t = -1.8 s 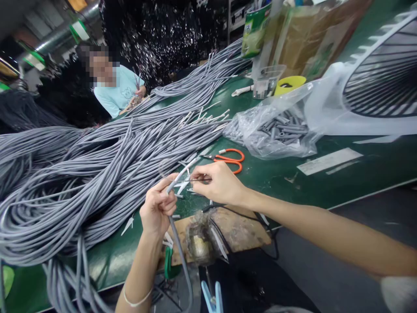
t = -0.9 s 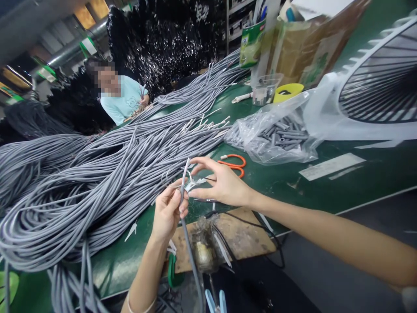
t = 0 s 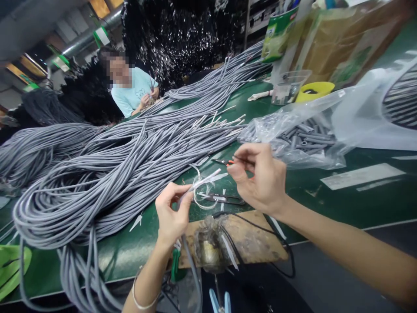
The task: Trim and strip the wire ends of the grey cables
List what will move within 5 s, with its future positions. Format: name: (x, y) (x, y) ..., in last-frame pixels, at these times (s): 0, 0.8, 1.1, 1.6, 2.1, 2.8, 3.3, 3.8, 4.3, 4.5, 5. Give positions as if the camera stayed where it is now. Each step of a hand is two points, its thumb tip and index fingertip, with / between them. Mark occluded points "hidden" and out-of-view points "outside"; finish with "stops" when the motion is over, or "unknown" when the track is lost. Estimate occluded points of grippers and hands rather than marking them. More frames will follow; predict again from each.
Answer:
grey cable: (186, 246) (189, 256) (189, 256) (188, 257) (188, 257) (189, 257) (192, 256) (195, 242) (191, 232) (190, 231) (184, 234)
left hand: (191, 191)/(193, 190) (193, 196)/(198, 194) (193, 196)/(197, 194) (194, 196)/(199, 193) (194, 195)/(196, 194) (195, 195)/(199, 189) (197, 203)/(203, 215) (203, 197)/(185, 206) (183, 185)/(190, 190) (171, 178)/(176, 189) (176, 179)/(175, 195)
right hand: (223, 161)/(229, 157) (212, 181)/(217, 189) (209, 182)/(217, 188) (212, 181)/(216, 188) (209, 183)/(216, 190) (207, 178)/(216, 183) (235, 136)/(247, 148) (203, 195)/(194, 167) (200, 191)/(194, 183) (204, 192)/(196, 184) (205, 186)/(202, 176)

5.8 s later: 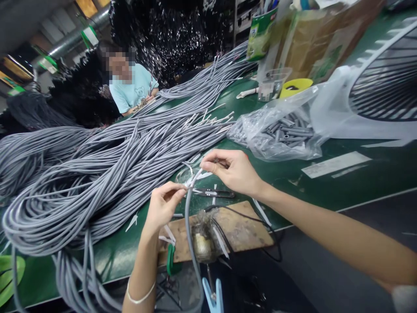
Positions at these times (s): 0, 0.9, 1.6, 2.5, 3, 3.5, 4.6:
grey cable: (188, 228) (184, 223) (181, 229) (189, 231) (189, 180) (183, 188) (186, 224)
left hand: (186, 189)/(186, 191) (191, 186)/(181, 160) (191, 178)/(193, 184) (192, 182)/(201, 179) (195, 180)/(196, 180) (193, 183)/(195, 184) (191, 172)/(191, 181)
right hand: (199, 165)/(203, 169) (188, 151)/(194, 155) (194, 170)/(205, 181) (191, 164)/(206, 181) (199, 171)/(198, 174) (198, 177)/(202, 179) (190, 168)/(191, 169)

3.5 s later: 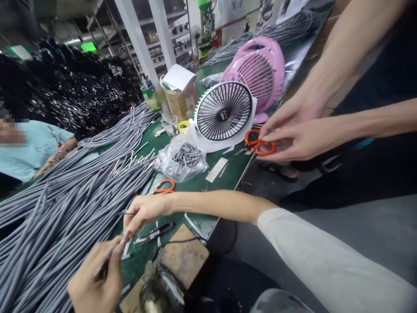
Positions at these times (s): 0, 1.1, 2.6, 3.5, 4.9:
grey cable: (108, 261) (126, 308) outside outside outside
black thread snips: (156, 233) (156, 233) (156, 233) hidden (130, 227)
left hand: (120, 247)/(124, 245) (117, 234)/(125, 240) (103, 239)/(112, 234) (95, 237)/(108, 245) (110, 243)/(122, 247)
right hand: (126, 235)/(128, 236) (119, 227)/(122, 225) (123, 231)/(134, 232) (114, 283)/(135, 281) (120, 236)/(127, 227)

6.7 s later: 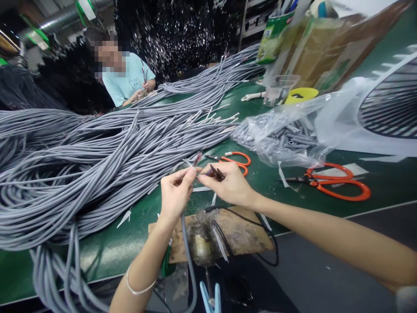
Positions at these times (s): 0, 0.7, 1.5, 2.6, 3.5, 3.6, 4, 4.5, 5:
grey cable: (184, 233) (186, 226) (189, 229) (176, 235) (178, 236) (178, 237) (176, 241) (182, 238) (187, 228)
small orange-handled scissors: (232, 162) (232, 162) (229, 162) (217, 164) (214, 170) (214, 171) (214, 178) (223, 165) (225, 167)
black thread snips: (216, 173) (214, 173) (204, 191) stops
left hand: (199, 168)/(200, 172) (192, 168)/(192, 171) (204, 188)/(194, 168) (188, 175)/(190, 180) (190, 177)/(197, 183) (193, 177)/(198, 185) (197, 176)/(199, 186) (202, 179)/(202, 184) (196, 171)/(196, 176)
right hand: (200, 176)/(204, 185) (199, 176)/(201, 183) (224, 166)/(223, 160) (201, 168)/(224, 166) (206, 172)/(208, 169) (204, 173)/(204, 170) (203, 175)/(205, 175) (202, 185)/(215, 169) (197, 180)/(210, 172)

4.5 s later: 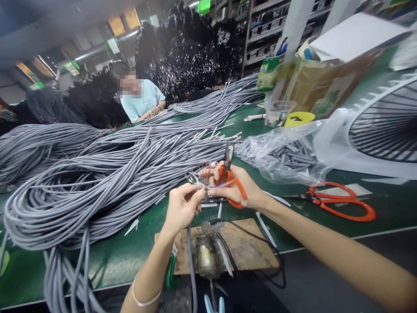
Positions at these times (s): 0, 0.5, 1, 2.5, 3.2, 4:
grey cable: (190, 242) (195, 234) (206, 231) outside outside hidden
small orange-handled scissors: (227, 178) (229, 180) (235, 171) (223, 180) stops
left hand: (208, 189)/(209, 195) (204, 183)/(203, 187) (162, 169)/(162, 178) outside/(200, 275) outside unknown
right hand: (208, 194)/(220, 181) (204, 189)/(216, 184) (216, 180)/(227, 174) (211, 312)/(205, 312) outside outside

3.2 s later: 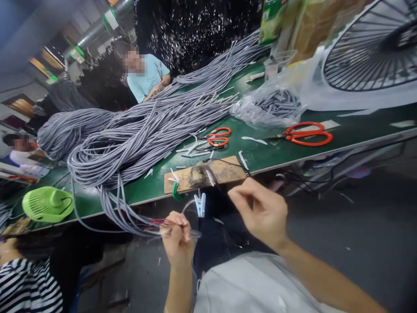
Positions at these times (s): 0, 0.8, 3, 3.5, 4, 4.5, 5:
grey cable: (189, 205) (211, 278) (266, 240) (236, 236) (224, 244) (214, 262) (210, 262)
left hand: (176, 226)/(180, 225) (234, 262)/(237, 264) (282, 234)/(270, 237) (272, 236)/(267, 241) (263, 245)/(260, 240) (254, 255)/(255, 252) (248, 254)/(248, 251)
right hand: (232, 191)/(232, 199) (249, 227)/(251, 240) unknown

